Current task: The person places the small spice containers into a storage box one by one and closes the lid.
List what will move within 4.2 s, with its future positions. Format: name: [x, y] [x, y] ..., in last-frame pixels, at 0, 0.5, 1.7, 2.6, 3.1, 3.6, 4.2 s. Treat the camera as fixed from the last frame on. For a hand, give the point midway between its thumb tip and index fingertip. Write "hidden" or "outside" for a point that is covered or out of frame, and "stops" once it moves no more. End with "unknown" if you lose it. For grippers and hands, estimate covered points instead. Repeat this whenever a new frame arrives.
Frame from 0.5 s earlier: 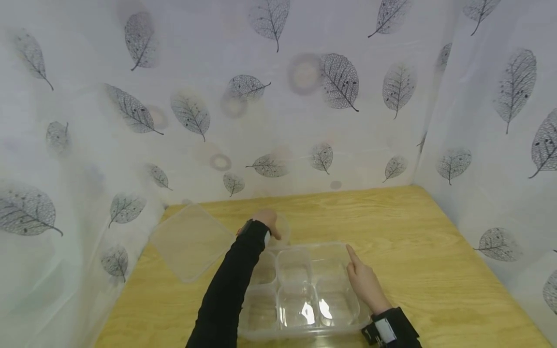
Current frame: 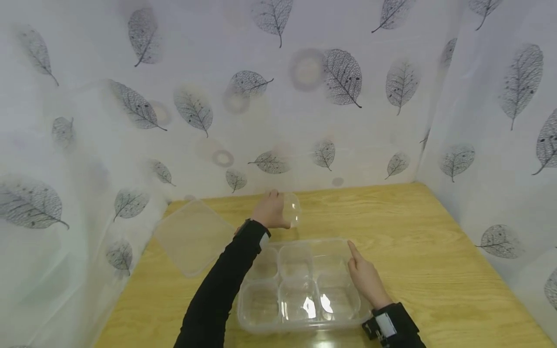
small clear plastic spice container: [285, 211] [318, 225] [332, 256] [332, 262] [332, 262] [332, 261] [328, 257]
left hand: [287, 212] [314, 227] [330, 256] [329, 261] [330, 262] [330, 262] [315, 264]

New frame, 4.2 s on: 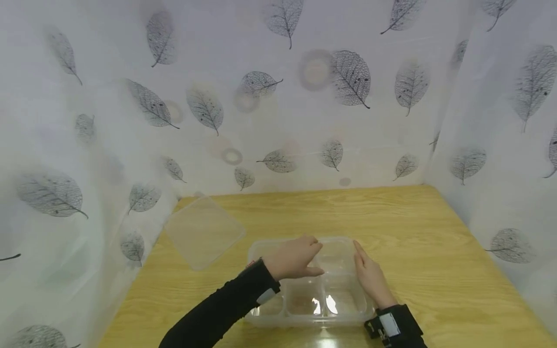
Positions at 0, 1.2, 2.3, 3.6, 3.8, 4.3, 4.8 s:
clear plastic storage box: [310, 283] [307, 283] [310, 272] stops
left hand: [320, 261] [248, 277] [250, 265] stops
right hand: [356, 246] [369, 274] [366, 261] stops

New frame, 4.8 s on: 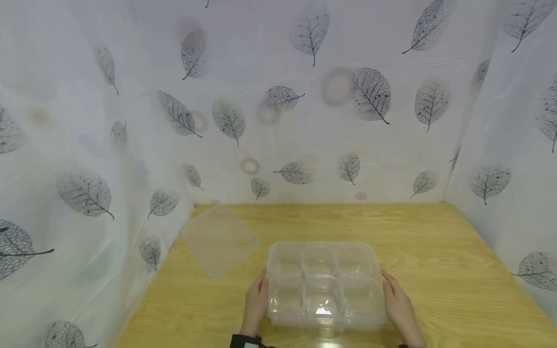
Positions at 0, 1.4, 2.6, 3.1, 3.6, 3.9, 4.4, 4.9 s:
left hand: [265, 272] [225, 266] [218, 281] [218, 282] [221, 276] [213, 262] [206, 258] [194, 261]

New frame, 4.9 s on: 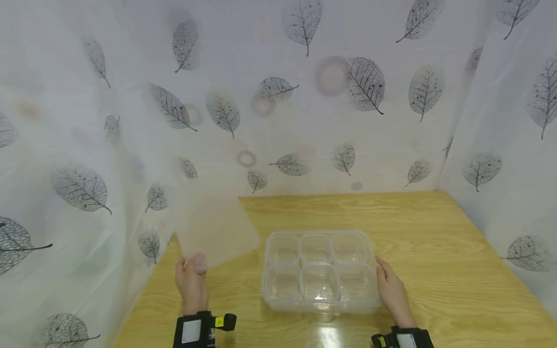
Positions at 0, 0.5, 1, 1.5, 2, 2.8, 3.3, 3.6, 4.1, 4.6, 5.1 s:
translucent rectangular lid: [213, 223] [243, 221] [291, 266] [316, 292] [321, 278] [320, 266] stops
left hand: [192, 253] [197, 261] [227, 270] [251, 280] [252, 273] [258, 275] [262, 274] [263, 271] [263, 269] [260, 262] [271, 241]
right hand: [379, 260] [387, 260] [379, 261] [383, 267] [391, 273] [383, 282] [385, 282] [386, 281] [386, 277] [386, 270] [369, 243]

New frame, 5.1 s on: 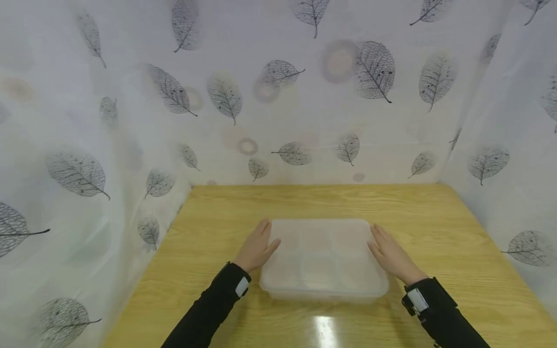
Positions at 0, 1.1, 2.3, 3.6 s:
clear plastic storage box: [324, 265] [324, 265] [324, 264] [322, 252]
translucent rectangular lid: [324, 255] [323, 256] [323, 256] [322, 244]
left hand: [273, 231] [277, 230] [280, 284] [282, 269]
right hand: [371, 235] [364, 228] [372, 286] [370, 272]

